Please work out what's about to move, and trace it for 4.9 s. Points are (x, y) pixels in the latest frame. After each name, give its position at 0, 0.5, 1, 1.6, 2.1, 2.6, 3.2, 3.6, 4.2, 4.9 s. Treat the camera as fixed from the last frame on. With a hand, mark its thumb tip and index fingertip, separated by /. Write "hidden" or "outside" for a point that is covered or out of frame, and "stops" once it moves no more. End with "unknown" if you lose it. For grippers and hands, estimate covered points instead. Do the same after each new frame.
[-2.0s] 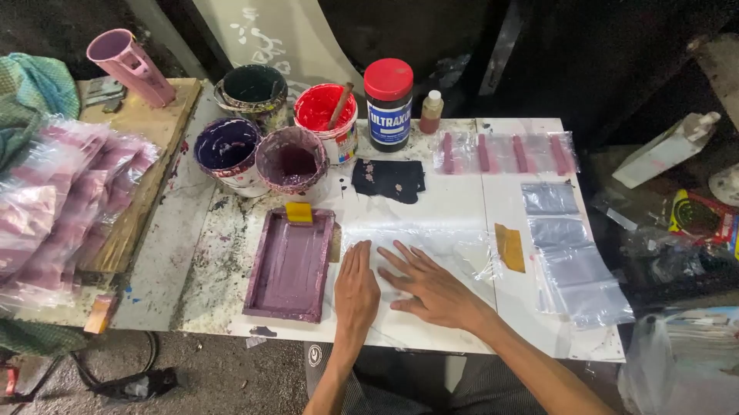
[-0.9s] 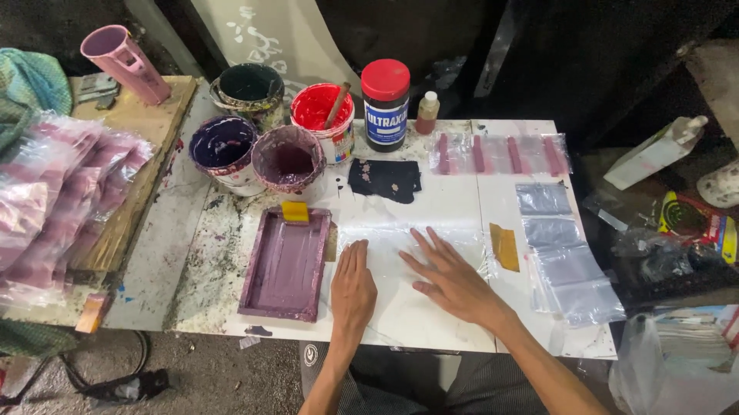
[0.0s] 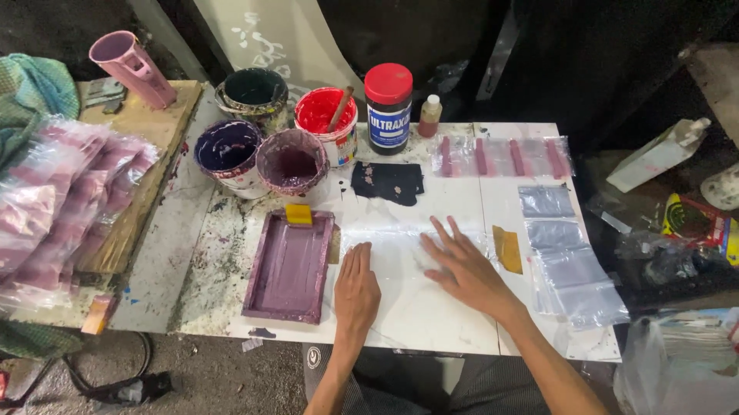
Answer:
right hand: (425, 275)/(417, 240) (418, 308)/(403, 291) (419, 287)/(406, 260) (405, 299)/(387, 271) (390, 319)/(374, 287) (390, 294)/(378, 269) (388, 309)/(375, 284) (390, 296)/(382, 276) (400, 290)/(384, 276) (432, 296)/(420, 273)

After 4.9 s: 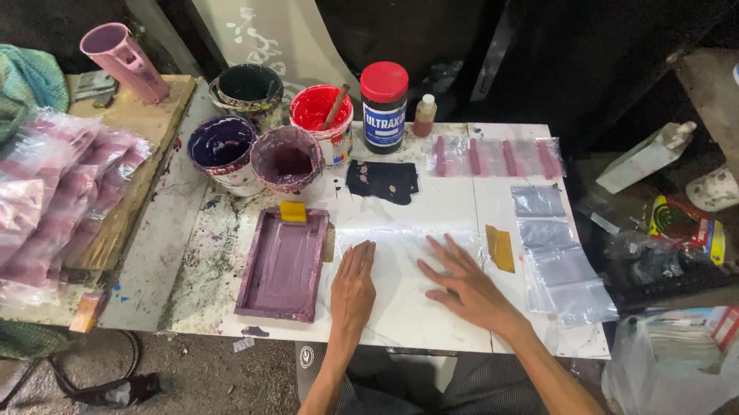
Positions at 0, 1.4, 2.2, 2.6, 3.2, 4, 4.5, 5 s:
left hand: (358, 266)/(373, 245) (417, 313)/(431, 302) (411, 279)/(420, 268) (410, 269)/(422, 270) (438, 281)/(437, 275) (421, 263)/(431, 267) (432, 269)/(437, 278) (456, 291)/(453, 275)
right hand: (427, 295)/(414, 272) (454, 273)/(446, 255) (435, 303)/(422, 267) (431, 301)/(415, 275) (444, 306)/(432, 287) (440, 305)/(429, 280) (461, 281)/(448, 260) (491, 266)/(483, 243)

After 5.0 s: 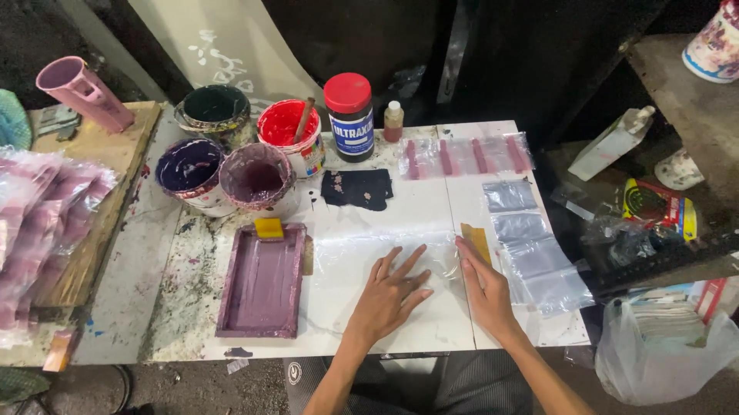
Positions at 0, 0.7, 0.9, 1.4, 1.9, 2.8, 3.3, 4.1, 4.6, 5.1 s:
left hand: (432, 292)/(429, 275) (444, 286)/(431, 252) (463, 308)/(468, 282) (461, 294)/(451, 255) (457, 286)/(447, 252) (451, 264)/(445, 234) (420, 250)/(412, 227) (455, 282)/(450, 270) (447, 277)/(445, 252) (446, 303)/(444, 269)
right hand: (464, 263)/(455, 242) (477, 261)/(467, 241) (483, 259)/(472, 239) (488, 258)/(475, 241) (489, 256)/(472, 241) (484, 259)/(474, 241) stops

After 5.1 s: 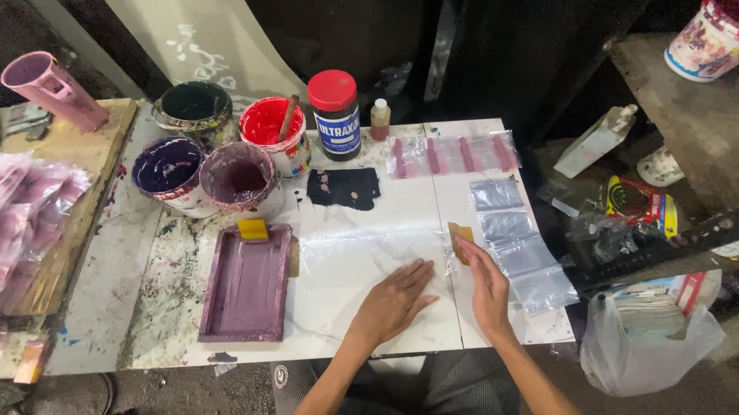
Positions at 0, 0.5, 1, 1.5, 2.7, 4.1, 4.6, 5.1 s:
left hand: (435, 302)/(433, 269) (458, 326)/(461, 297) (429, 313)/(423, 307) (431, 321)/(434, 319) (285, 289)/(292, 288) (305, 281)/(304, 276) (310, 280)/(308, 274) (299, 277)/(303, 274)
right hand: (472, 258)/(461, 240) (474, 258)/(461, 240) (473, 259)/(461, 241) (472, 259)/(460, 241) (311, 298)/(309, 262) (336, 321)/(320, 286) (345, 303)/(331, 270) (317, 263)/(306, 241)

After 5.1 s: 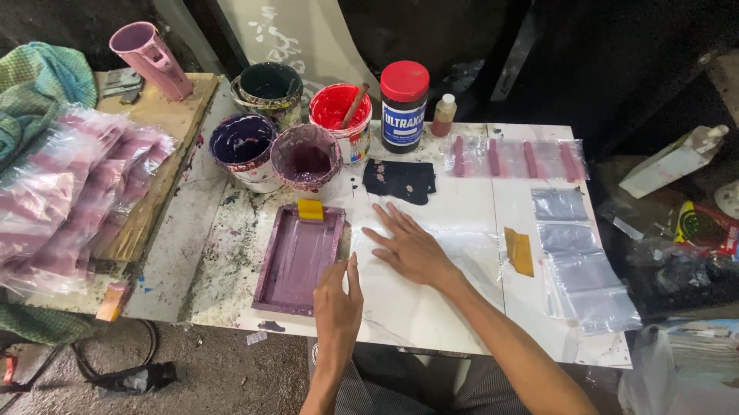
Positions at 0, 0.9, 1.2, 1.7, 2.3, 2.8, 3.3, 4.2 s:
purple ink-stained screen printing frame: (300, 259) (300, 259) (300, 259) (300, 259) (300, 259) (300, 259) (301, 259) (334, 257)
left hand: (354, 263)/(356, 260) (354, 263)/(356, 260) (370, 270)/(366, 264) (361, 276)/(356, 267) (375, 274)/(372, 267) (366, 260)/(362, 257) (275, 241)/(265, 242) (299, 235)/(302, 252)
right hand: (372, 251)/(361, 228) (401, 243)/(393, 218) (405, 243)/(397, 216) (370, 292)/(359, 256) (377, 282)/(362, 258) (390, 267)/(389, 236) (348, 283)/(344, 265) (360, 286)/(363, 262)

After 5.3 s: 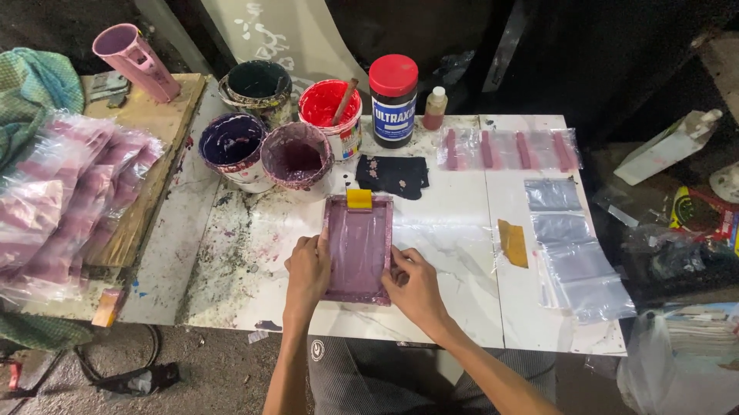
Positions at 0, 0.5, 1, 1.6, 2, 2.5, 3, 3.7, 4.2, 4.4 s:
small yellow squeegee: (359, 199) (359, 199) (359, 199) (359, 199) (346, 205) (339, 222) (321, 269) (331, 274) (336, 224) (338, 228)
left hand: (324, 231)/(327, 243) (318, 231)/(320, 244) (315, 234)/(320, 250) (325, 244)/(315, 241) (349, 313)/(324, 237) stops
right hand: (386, 274)/(389, 250) (407, 261)/(401, 245) (404, 271)/(388, 257) (406, 263)/(392, 252) (367, 195)/(363, 183) (355, 218)/(354, 217) (353, 263)/(354, 263) (360, 272)/(361, 272) (364, 215)/(365, 220) (364, 220)/(364, 221)

